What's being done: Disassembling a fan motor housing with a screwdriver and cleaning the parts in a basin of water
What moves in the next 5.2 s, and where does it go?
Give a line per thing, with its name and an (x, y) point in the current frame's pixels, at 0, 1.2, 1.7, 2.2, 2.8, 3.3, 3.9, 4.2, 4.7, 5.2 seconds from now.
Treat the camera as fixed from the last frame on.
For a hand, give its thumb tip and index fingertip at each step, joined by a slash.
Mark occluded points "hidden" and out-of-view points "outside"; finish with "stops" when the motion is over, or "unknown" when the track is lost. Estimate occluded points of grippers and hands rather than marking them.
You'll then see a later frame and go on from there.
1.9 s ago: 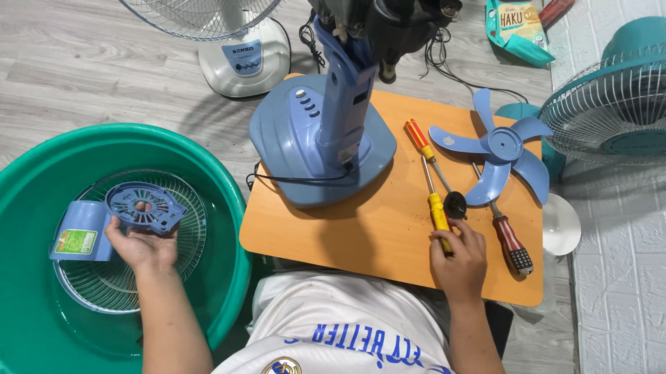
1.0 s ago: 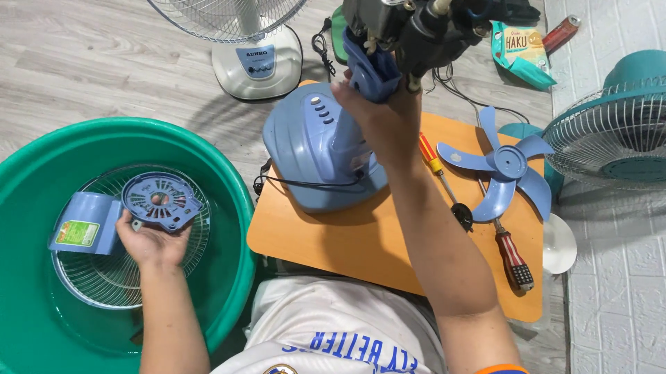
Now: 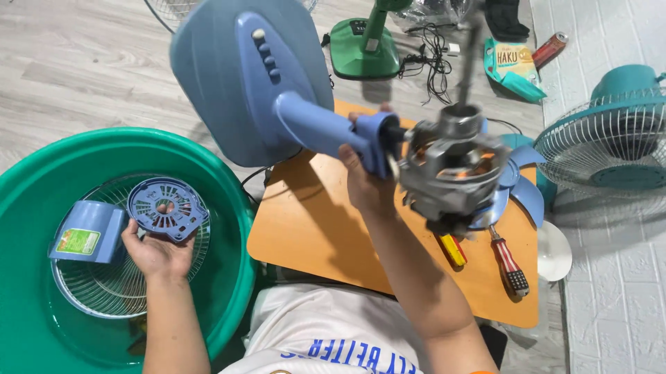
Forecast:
blue fan stand with motor: (317, 127) (331, 146) (308, 131) (312, 128) (312, 128) (314, 138) (316, 128) (328, 148) (301, 162) (296, 158)
round blue slotted motor cover: (165, 208) (322, 197) (336, 183) (335, 174) (330, 181) (345, 181) (352, 162) (322, 159) (142, 279) (204, 279)
left hand: (132, 223)/(154, 198) (247, 198)/(278, 191) (266, 199)/(297, 185) (271, 193)/(299, 173) (270, 195)/(299, 184) (285, 193)/(312, 176) (280, 177)/(308, 166) (189, 195)/(223, 174) (105, 275)/(107, 298) (104, 309)/(107, 306)
right hand: (342, 150)/(383, 109) (326, 201)/(347, 172) (352, 228)/(334, 185) (352, 187)/(344, 176) (408, 167)/(399, 155) (383, 289)/(391, 252) (387, 252)/(413, 200) (391, 244)/(413, 191) (390, 248)/(409, 201) (402, 243)/(425, 190)

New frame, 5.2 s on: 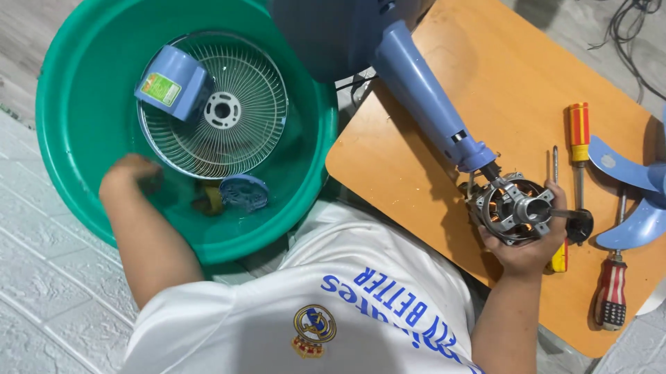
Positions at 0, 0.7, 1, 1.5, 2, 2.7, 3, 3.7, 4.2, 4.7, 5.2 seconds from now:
olive green cloth: (209, 198) (196, 188) (161, 174) (138, 116) (163, 106) (167, 108) (170, 117) (180, 124) (178, 122) (181, 95) (187, 119)
left hand: (160, 170)/(163, 167) (181, 192)/(184, 189) (137, 180)/(139, 166) (125, 121)/(123, 102) (129, 101)/(155, 89) (166, 109)/(166, 88) (152, 104)/(159, 96) (152, 106)/(161, 103) (153, 99)/(159, 98) (167, 97)/(165, 88) (142, 100)/(155, 98)

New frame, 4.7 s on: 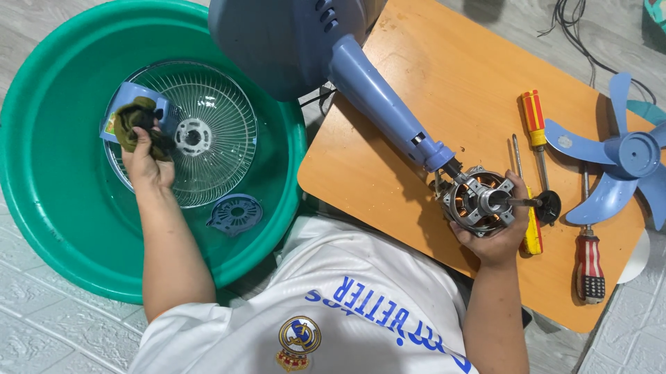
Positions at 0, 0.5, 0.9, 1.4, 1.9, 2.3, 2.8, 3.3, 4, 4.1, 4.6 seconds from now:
olive green cloth: (144, 127) (150, 149) (148, 158) (155, 151) (289, 138) (403, 185) (356, 145) (393, 114) (426, 150) (419, 157) (442, 201)
left hand: (136, 130)/(134, 122) (110, 136)/(124, 132) (130, 140)/(132, 143) (142, 145)/(130, 140) (276, 153)/(279, 132) (416, 220)/(421, 198) (344, 173)/(358, 143) (360, 138)/(381, 113) (376, 172)/(395, 153) (370, 174)/(386, 159) (400, 183)/(403, 157)
right hand: (454, 227)/(510, 176) (455, 228)/(510, 180) (459, 231)/(516, 181) (448, 229)/(500, 175) (446, 233)/(502, 173) (442, 235)/(497, 175) (443, 233)/(499, 176) (441, 236)/(493, 176) stops

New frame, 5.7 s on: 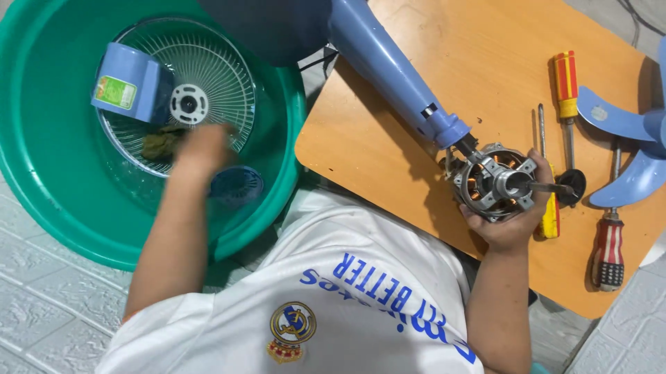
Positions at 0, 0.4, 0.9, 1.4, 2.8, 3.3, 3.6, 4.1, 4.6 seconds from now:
blue fan stand with motor: (380, 57) (384, 58) (391, 53) (385, 54) (392, 66) (394, 68) (419, 63) (406, 37) (418, 60)
round blue slotted motor cover: (236, 186) (246, 195) (184, 91) (157, 80) (187, 121) (167, 70) outside hidden outside
left hand: (224, 162)/(231, 138) (243, 170)/(241, 177) (167, 102)/(159, 93) (139, 96)/(154, 83) (222, 135)/(195, 120) (196, 81)/(173, 65) (111, 22)/outside (475, 214)/(551, 191) (500, 242)/(551, 236)
right hand: (466, 211)/(533, 155) (468, 212)/(535, 156) (468, 215)/(536, 162) (469, 220)/(536, 160) (467, 212)/(532, 161) (462, 215)/(522, 169) (456, 219)/(522, 167) (451, 217)/(499, 174) (450, 215)/(489, 178)

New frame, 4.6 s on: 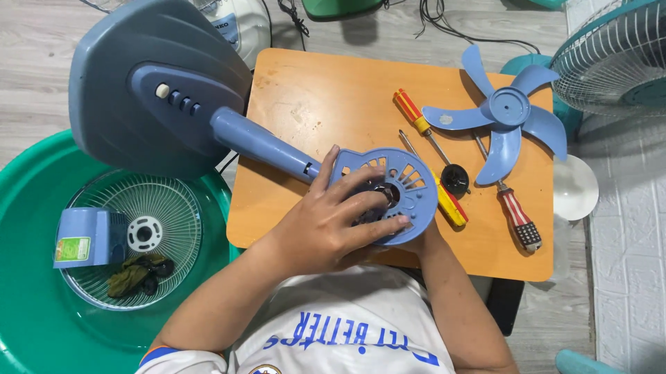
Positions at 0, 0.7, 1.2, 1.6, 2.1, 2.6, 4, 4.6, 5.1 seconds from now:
blue fan stand with motor: (258, 142) (254, 138) (252, 136) (251, 134) (256, 128) (262, 129) (256, 128) stops
round blue slotted motor cover: (387, 194) (383, 190) (381, 191) (383, 189) (383, 189) (380, 190) (373, 191) stops
yellow screwdriver with red stripe: (445, 199) (445, 199) (445, 199) (445, 199) (445, 199) (445, 199) (431, 196) (468, 218) (515, 222)
left hand: (384, 240)/(403, 221) (374, 230)/(388, 223) (375, 229)/(382, 219) (390, 224)/(387, 160) (388, 227)/(394, 156) (384, 229)/(394, 158) (378, 229)/(388, 158) (379, 225)/(383, 155) (377, 222)/(379, 155)
right hand: (375, 231)/(387, 189) (384, 236)/(392, 204) (382, 240)/(389, 208) (380, 242)/(387, 210) (361, 230)/(369, 189) (363, 229)/(372, 185) (433, 221)/(453, 208) (490, 243)/(512, 232) (541, 246)/(570, 240)

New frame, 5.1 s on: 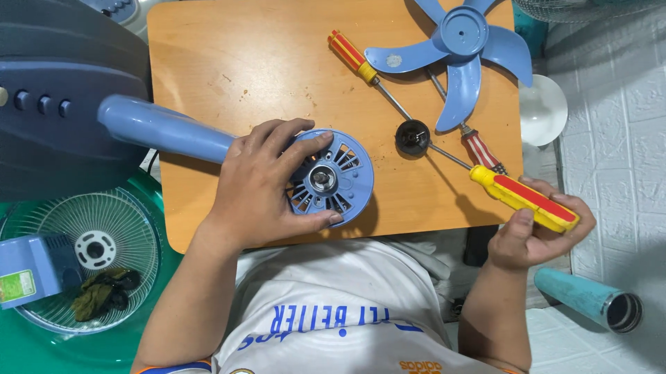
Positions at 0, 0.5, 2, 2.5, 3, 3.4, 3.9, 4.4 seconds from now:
yellow screwdriver with red stripe: (499, 186) (504, 182) (475, 218) (439, 207) (485, 210) (459, 217) (403, 225) (399, 221)
small metal screw: hidden hidden (341, 213) (310, 204) (254, 176) (257, 166) (261, 154) (278, 167)
left hand: (338, 216)/(327, 137) (333, 228)/(322, 125) (316, 228)/(306, 200) (317, 213)/(307, 198) (270, 183)/(258, 175) (254, 171)/(245, 163) (262, 160)/(258, 145) (283, 171)/(273, 163)
right hand: (531, 209)/(564, 200) (538, 205)/(567, 196) (546, 229)/(557, 191) (506, 217)/(516, 181) (542, 223)/(559, 187) (499, 235)/(524, 211) (437, 251)/(474, 236) (433, 252)/(471, 234)

